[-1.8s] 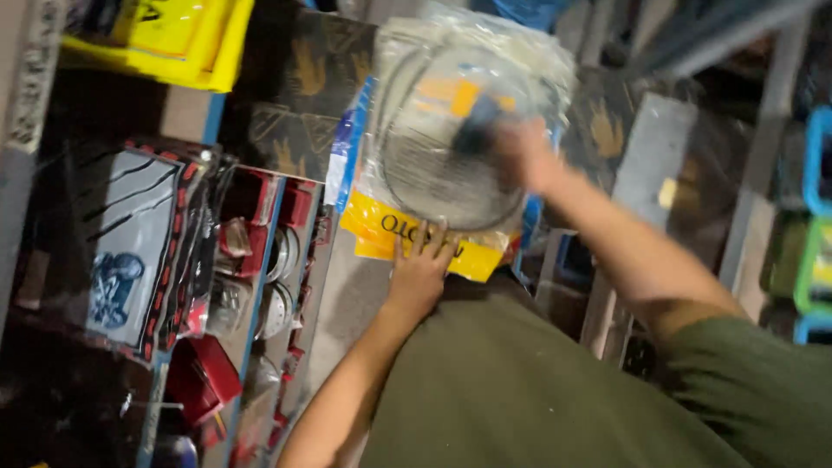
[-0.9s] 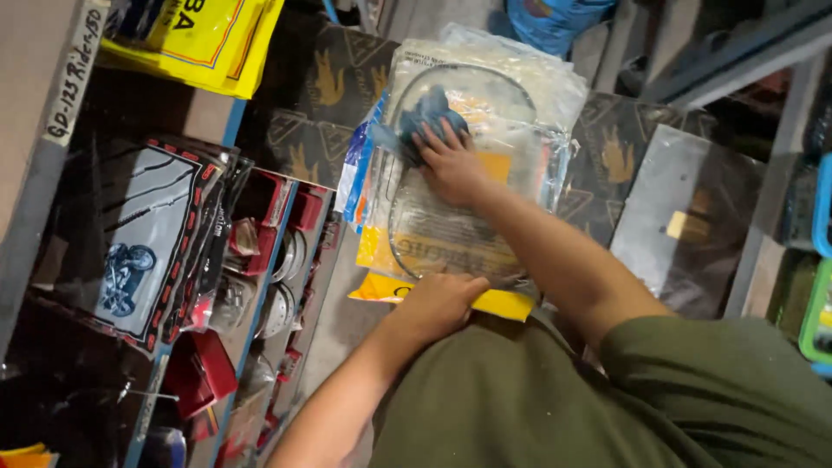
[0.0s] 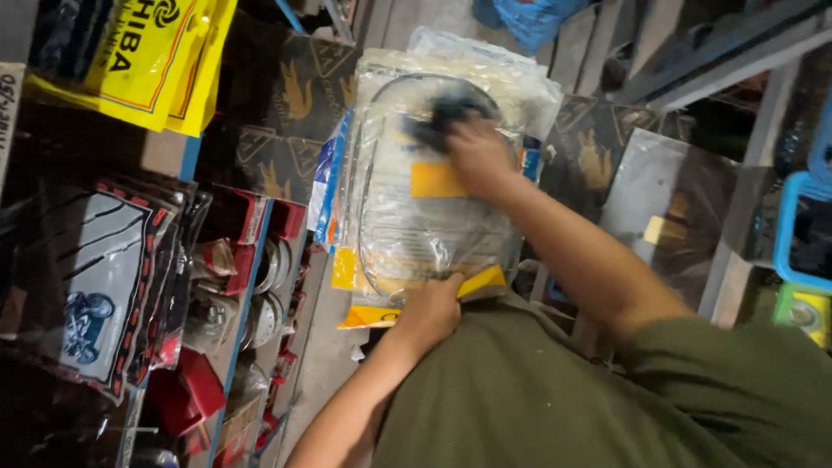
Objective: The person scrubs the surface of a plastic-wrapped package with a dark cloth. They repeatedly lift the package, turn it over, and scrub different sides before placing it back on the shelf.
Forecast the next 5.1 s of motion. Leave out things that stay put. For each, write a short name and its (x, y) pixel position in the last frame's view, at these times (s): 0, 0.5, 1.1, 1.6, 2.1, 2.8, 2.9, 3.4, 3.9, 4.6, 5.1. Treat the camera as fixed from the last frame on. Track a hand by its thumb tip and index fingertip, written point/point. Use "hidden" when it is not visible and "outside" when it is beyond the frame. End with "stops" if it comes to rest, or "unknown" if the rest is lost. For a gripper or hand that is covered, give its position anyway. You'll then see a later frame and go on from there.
dark blue-grey cloth: (450, 114) (522, 209) (379, 247) (342, 239) (356, 180) (342, 259) (358, 197) (376, 288) (376, 250) (313, 221) (381, 99)
clear Makoto cable package with yellow header: (432, 195) (432, 247) (398, 212) (412, 193) (401, 188) (403, 187) (400, 192) (399, 187) (390, 207) (404, 188) (393, 184)
left hand: (450, 304)/(458, 288) (439, 338)/(459, 311) (351, 294)/(349, 291) (375, 263)/(367, 266) (379, 258)/(368, 258) (318, 275)/(354, 259) (317, 272)/(357, 271) (375, 282)/(384, 276) (369, 280)/(375, 275) (377, 262)/(373, 256) (367, 259)/(364, 251)
right hand: (450, 158)/(448, 147) (536, 241)/(534, 232) (395, 289)/(398, 275) (372, 258)/(361, 241) (364, 191)/(360, 183) (356, 263)/(330, 253) (372, 205)/(350, 196) (382, 307)/(362, 282) (389, 270)/(382, 242) (336, 230)/(315, 215) (381, 126)/(374, 95)

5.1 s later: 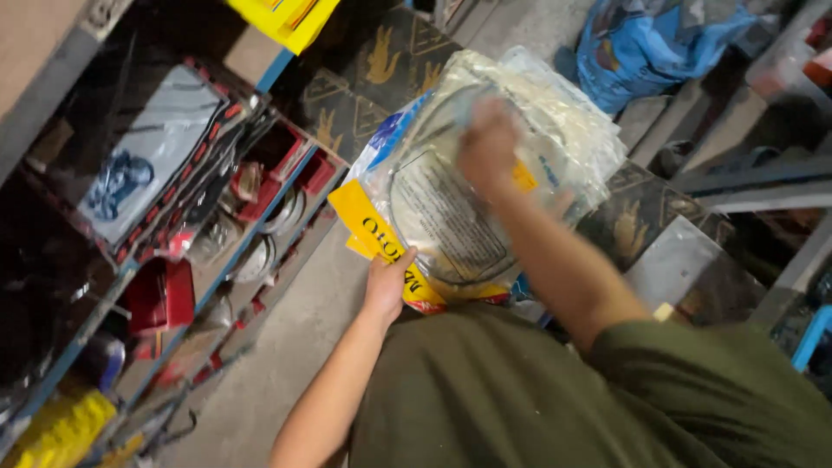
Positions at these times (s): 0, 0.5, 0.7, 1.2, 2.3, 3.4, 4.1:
dark blue-grey cloth: (478, 112) (553, 166) (459, 222) (500, 152) (544, 156) (563, 173) (397, 195)
clear Makoto cable package with yellow header: (462, 192) (459, 191) (458, 190) (449, 191) (456, 189) (480, 208) (507, 229)
left hand: (409, 252)/(406, 243) (405, 242)/(409, 242) (386, 223)/(423, 230) (384, 230)/(420, 234) (380, 234)/(409, 232) (458, 175)/(444, 154) (435, 262)/(431, 252)
right hand: (467, 136)/(473, 106) (550, 185)/(558, 162) (465, 238)/(462, 218) (495, 169)/(501, 149) (537, 183)/(539, 159) (536, 205)/(553, 185) (409, 200)/(402, 190)

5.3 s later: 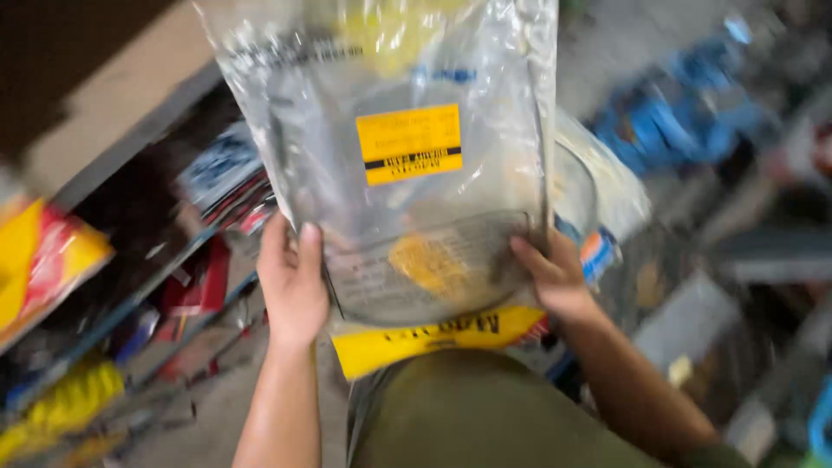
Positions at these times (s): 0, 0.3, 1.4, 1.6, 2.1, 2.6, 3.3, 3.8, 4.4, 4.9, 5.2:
dark blue-grey cloth: (519, 202) (542, 209) (542, 209) (542, 209) (542, 209) (542, 209) (542, 225) (575, 118) (580, 107) (579, 205) (465, 249)
clear Makoto cable package with yellow header: (410, 175) (327, 223) outside outside outside outside hidden hidden hidden hidden hidden
clear Makoto cable package with yellow header: (566, 208) (566, 208) (566, 208) (566, 208) (566, 208) (566, 208) (528, 216) (533, 202) (518, 203) (515, 214) (507, 222)
left hand: (324, 230)/(307, 197) (311, 356)/(292, 333) (7, 376)/outside outside outside (272, 284)/(256, 261) (455, 237)/(433, 214) (442, 235)/(440, 231) (423, 247)/(423, 240) (437, 240)/(442, 246) (434, 231)/(440, 241)
right hand: (515, 237)/(515, 244) (448, 206)/(438, 207) (144, 257)/(95, 249) (107, 230)/(51, 215) (115, 258)/(52, 235) (301, 262)/(270, 224) (513, 240)/(541, 214) (555, 145)/(564, 115) (558, 121)/(559, 111) (556, 221)/(566, 212) (459, 265)/(464, 248)

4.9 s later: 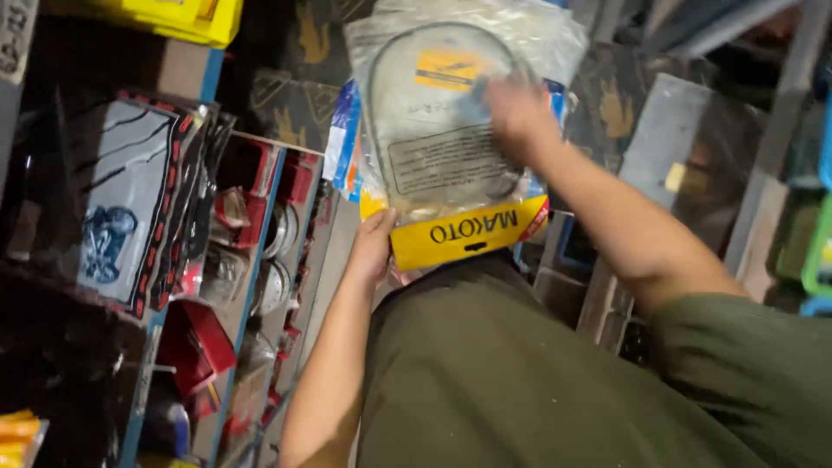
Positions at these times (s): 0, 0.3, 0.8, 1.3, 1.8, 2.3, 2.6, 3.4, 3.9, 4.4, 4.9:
dark blue-grey cloth: (494, 94) (418, 218) (436, 195) (348, 127) (395, 140) (575, 186) (701, 143) (350, 168) (367, 140) (406, 154) (447, 176)
clear Makoto cable package with yellow header: (445, 140) (445, 150) (433, 185) (424, 177) (424, 188) (512, 165) (490, 170) (443, 134) (441, 144) (423, 161) (404, 168)
left hand: (392, 215)/(402, 215) (387, 203)/(399, 206) (392, 232)/(390, 227) (385, 243)/(379, 238) (376, 238)/(371, 229) (453, 231)/(449, 187) (549, 230)/(528, 198) (356, 215)/(365, 221) (370, 228)/(382, 231) (382, 229)/(389, 226) (378, 243)/(392, 233)
right hand: (485, 117)/(489, 103) (427, 222)/(421, 204) (429, 205)/(422, 179) (338, 164)/(334, 150) (398, 164)/(393, 137) (549, 186)/(538, 156) (629, 162)/(632, 143) (408, 204)/(360, 180) (375, 165)/(369, 154) (412, 128)/(408, 119) (460, 170)/(455, 156)

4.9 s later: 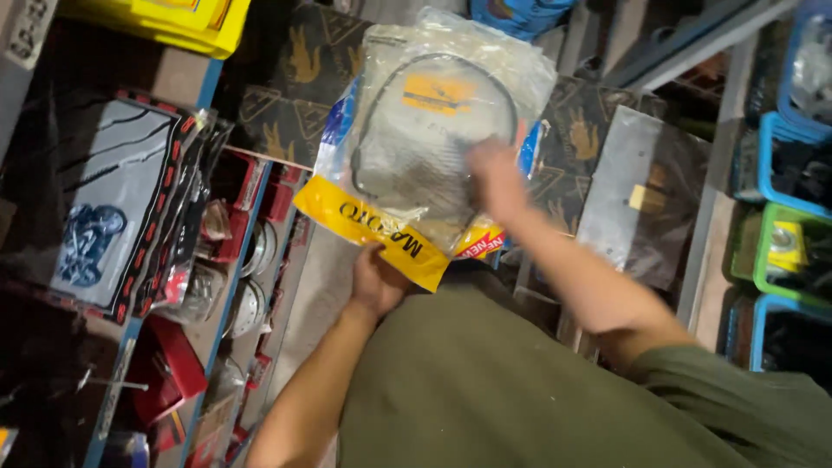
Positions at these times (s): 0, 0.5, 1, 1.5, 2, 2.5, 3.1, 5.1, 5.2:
dark blue-grey cloth: (465, 161) (490, 129) (482, 111) (434, 72) (432, 46) (447, 67) (473, 133) (422, 170) (439, 169)
clear Makoto cable package with yellow header: (419, 159) (423, 154) (393, 170) (403, 168) (410, 149) (405, 162) (392, 175) (429, 125) (425, 138)
left hand: (383, 236)/(397, 228) (412, 258)/(407, 243) (363, 283)/(367, 277) (376, 277)/(380, 265) (395, 250)/(397, 241) (347, 238)/(344, 228) (331, 229)/(357, 229) (426, 233)/(433, 215) (429, 237)/(436, 215)
right hand: (468, 168)/(463, 155) (484, 157)/(481, 136) (471, 150)/(471, 129) (435, 108)/(426, 74) (399, 59)/(398, 41) (435, 89)/(430, 74) (461, 154)/(456, 129) (429, 191)/(417, 183) (456, 172)/(446, 163)

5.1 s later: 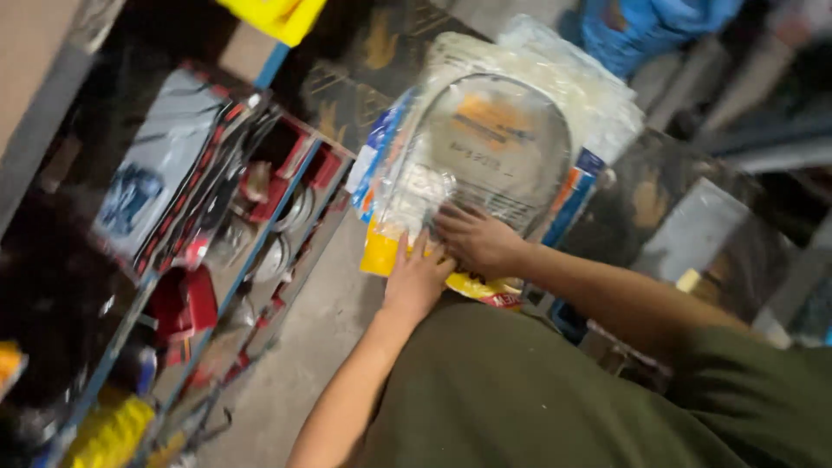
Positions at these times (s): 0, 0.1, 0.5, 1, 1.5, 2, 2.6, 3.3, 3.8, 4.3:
dark blue-grey cloth: (455, 218) (476, 211) (473, 262) (432, 246) (460, 238) (471, 218) (473, 124) (410, 139) (422, 166) (452, 220)
clear Makoto cable package with yellow header: (474, 175) (468, 187) (476, 191) (468, 202) (441, 169) (433, 147) (454, 179) (487, 181) (477, 199) (460, 203)
left hand: (441, 283)/(453, 267) (442, 288)/(455, 267) (442, 290)/(453, 263) (409, 212)/(390, 206) (387, 210)/(392, 210) (396, 209)/(392, 199) (423, 237)/(419, 220) (448, 248)/(440, 236) (411, 238)/(428, 233) (403, 216)/(420, 224)
right hand: (455, 242)/(447, 228) (493, 219)/(485, 207) (462, 277)/(456, 256) (407, 250)/(401, 224) (447, 241)/(441, 232) (462, 238)/(459, 217) (465, 159)/(464, 122) (403, 154)/(383, 139) (418, 183)/(409, 158) (447, 224)/(447, 198)

